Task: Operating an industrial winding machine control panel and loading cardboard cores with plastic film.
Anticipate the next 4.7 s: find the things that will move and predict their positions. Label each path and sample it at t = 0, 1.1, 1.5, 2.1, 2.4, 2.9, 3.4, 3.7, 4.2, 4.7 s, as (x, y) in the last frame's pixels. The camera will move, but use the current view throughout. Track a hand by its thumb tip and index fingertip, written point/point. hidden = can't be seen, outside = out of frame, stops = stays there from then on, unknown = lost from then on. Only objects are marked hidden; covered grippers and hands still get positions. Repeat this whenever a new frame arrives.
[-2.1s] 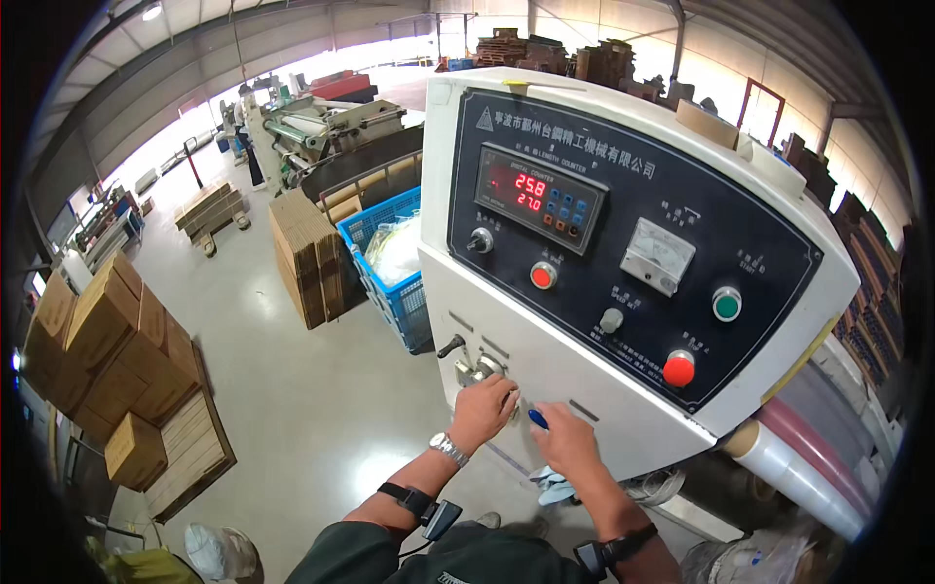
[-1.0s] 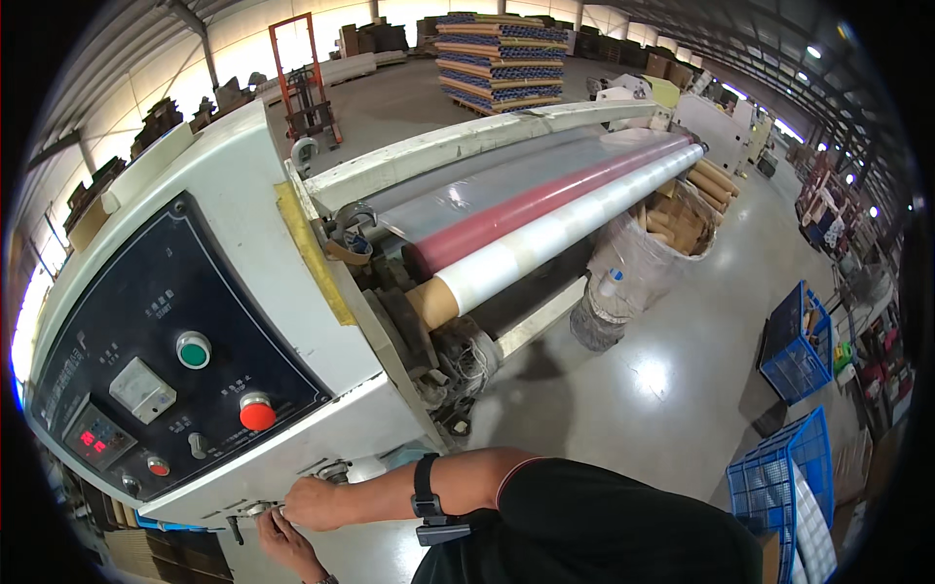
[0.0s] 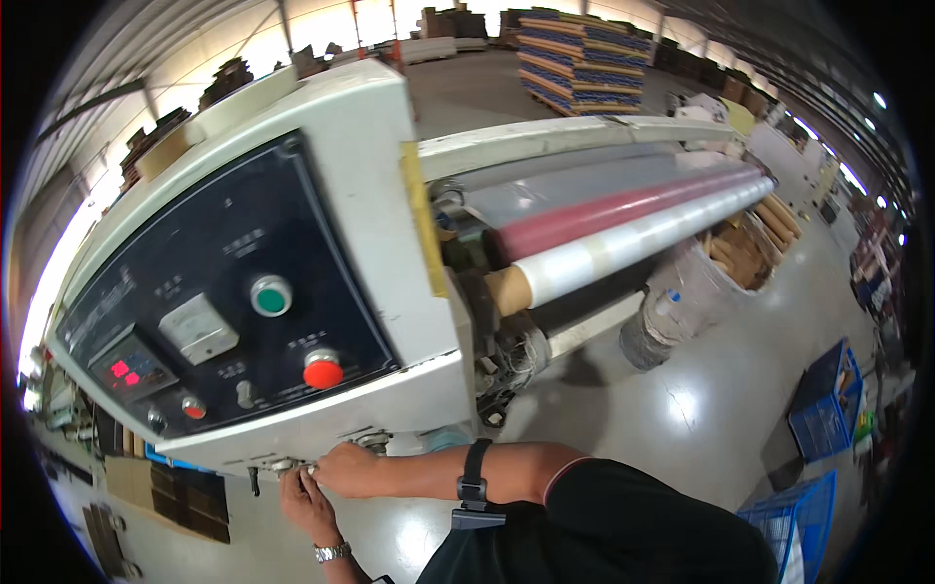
long roll of clear plastic film: (650, 235) (650, 235) (650, 235) (650, 235) (677, 226) (675, 234) (664, 247) (645, 254) (617, 271) (617, 271)
thin cutting knife: hidden hidden hidden (632, 125) (632, 125) (632, 125) (625, 128) (630, 148) (516, 242) hidden
left hand: (302, 474)/(303, 472) (314, 474)/(312, 466) (233, 485)/(226, 477) (569, 349)/(566, 306) (599, 281)/(603, 234) (609, 283)/(598, 240) (608, 285)/(592, 242) (546, 255)/(536, 244) (481, 270)/(477, 267) (453, 281)/(451, 285)
right hand: (337, 481)/(338, 479) (337, 475)/(341, 470) (395, 462)/(392, 453) (644, 395)/(639, 388) (703, 357)/(700, 350) (682, 162)/(679, 161) (622, 133)/(625, 136) (627, 155)/(624, 159) (528, 259)/(522, 263) (632, 229)/(631, 231)

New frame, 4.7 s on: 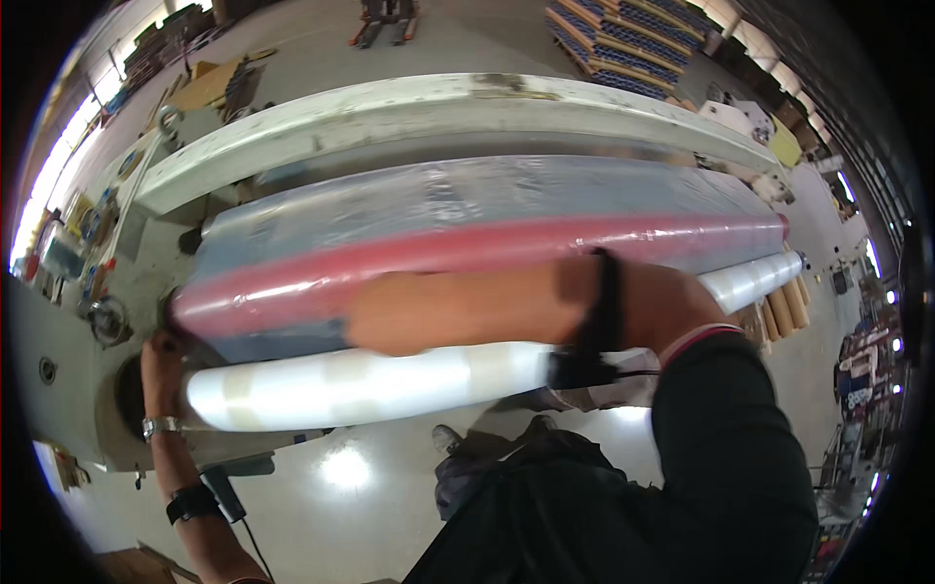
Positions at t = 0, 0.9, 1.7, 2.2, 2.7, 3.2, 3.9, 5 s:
long roll of clear plastic film: (467, 374) (636, 329) (507, 352) (486, 343) (647, 269) (676, 262) (710, 262) (816, 301)
left hand: (175, 342)/(176, 344) (343, 340)/(336, 334) (311, 455)/(305, 412) (435, 443)/(378, 431) (670, 331)/(698, 282) (638, 322)/(673, 291) (767, 287)/(780, 259) (833, 275)/(832, 252)
right hand: (390, 338)/(397, 337) (798, 247)/(798, 247) (531, 114)/(533, 117) (719, 332)/(728, 283) (730, 305)/(722, 270) (787, 282)/(792, 249) (794, 288)/(784, 275) (847, 326)/(843, 318)

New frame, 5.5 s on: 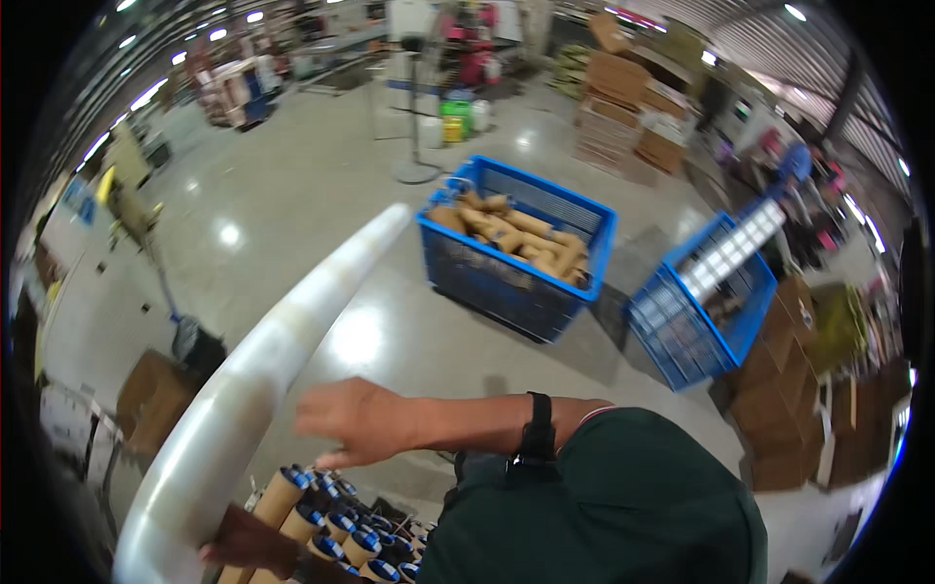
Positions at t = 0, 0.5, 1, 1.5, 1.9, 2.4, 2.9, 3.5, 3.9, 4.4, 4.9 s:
long roll of clear plastic film: (241, 394) (507, 144) (701, 283) (721, 312) (733, 291) hidden hidden hidden hidden hidden hidden
left hand: (199, 545)/(160, 508) (566, 247)/(517, 196) (594, 417)/(583, 398) (674, 344)/(663, 326) (732, 301)/(725, 290) (512, 464)/(489, 479) outside (621, 515)/(613, 539) (740, 426)/(732, 433) outside outside
right hand: (341, 477)/(303, 432) (586, 373)/(573, 297) (717, 295)/(706, 290) (745, 286)/(738, 288) (737, 296)/(736, 298) (660, 323)/(653, 323) (540, 348)/(529, 345) outside outside (166, 418)/(171, 439) (141, 389)/(144, 396)

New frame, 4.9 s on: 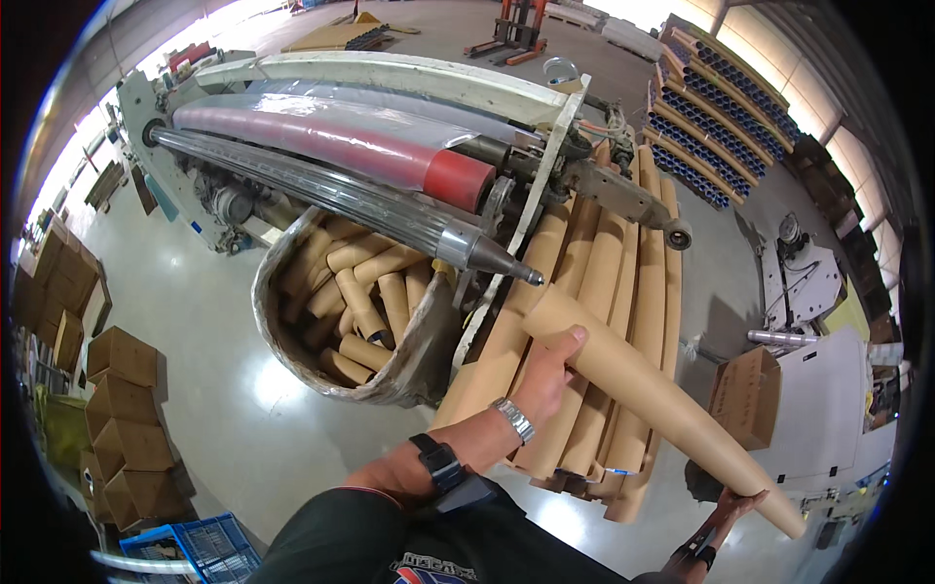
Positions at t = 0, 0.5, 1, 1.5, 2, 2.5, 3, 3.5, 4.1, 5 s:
long cardboard core: (665, 409) (591, 302) (369, 210) (369, 210) (369, 210) (235, 160) (239, 160) (245, 137) (189, 145) (193, 158)
short cardboard core: hidden hidden hidden hidden (404, 342) (589, 331) (418, 237) (463, 218) stops
left hand: (578, 328)/(579, 322) (451, 228)/(457, 231) (339, 303)/(334, 302) (364, 310)/(364, 315) (324, 293)/(333, 277) (259, 150)/(260, 141) (256, 152)/(255, 141) (159, 273)/(157, 264) (130, 231)/(127, 231) (115, 166)/(117, 168)
right hand: (768, 491)/(764, 478) (757, 386)/(758, 382) (389, 301)/(391, 282) (348, 364)/(365, 342) (355, 351)/(400, 312) (564, 335)/(573, 277) (366, 238)/(366, 183) (284, 177)/(285, 136) (196, 154)/(206, 132) (211, 119)/(224, 107)

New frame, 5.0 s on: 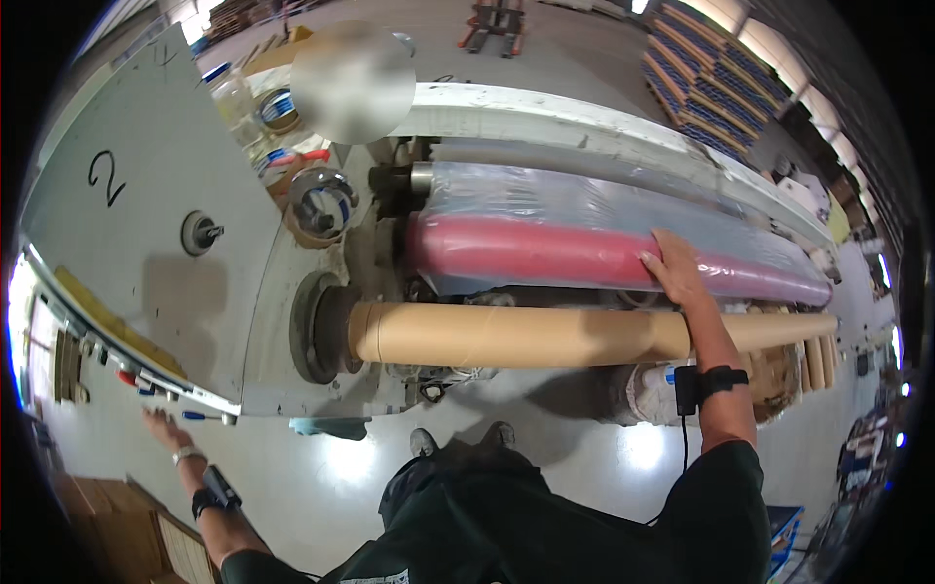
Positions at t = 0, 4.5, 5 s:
left hand: (155, 392)/(156, 387) (485, 432)/(483, 421) (419, 517)/(413, 511)
right hand: (657, 264)/(672, 234) (577, 571)/(577, 566) (619, 524)/(616, 522)

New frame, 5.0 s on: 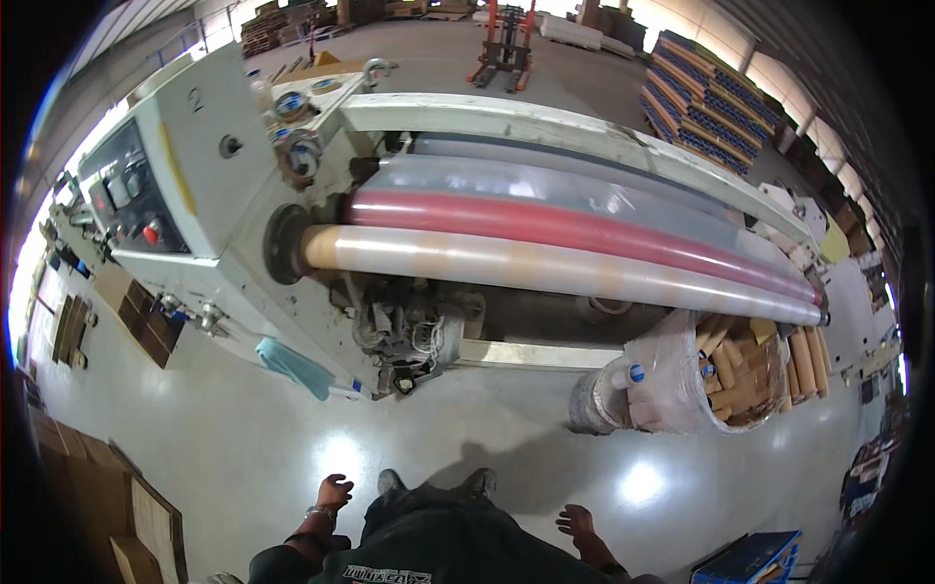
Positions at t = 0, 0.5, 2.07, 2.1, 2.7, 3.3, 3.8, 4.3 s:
left hand: (354, 483)/(349, 478) (269, 501)/(268, 496) (154, 320)/(157, 319) (155, 317)/(158, 316) (193, 263)/(197, 262) (241, 229)/(246, 229) (273, 205)/(279, 207) (284, 214)/(291, 214)
right hand: (566, 507)/(565, 507) (447, 478)/(453, 477) (237, 421)/(241, 417) (237, 420)/(241, 418) (227, 357)/(233, 361) (237, 338)/(242, 344) (227, 296)/(230, 303) (212, 275)/(215, 284)

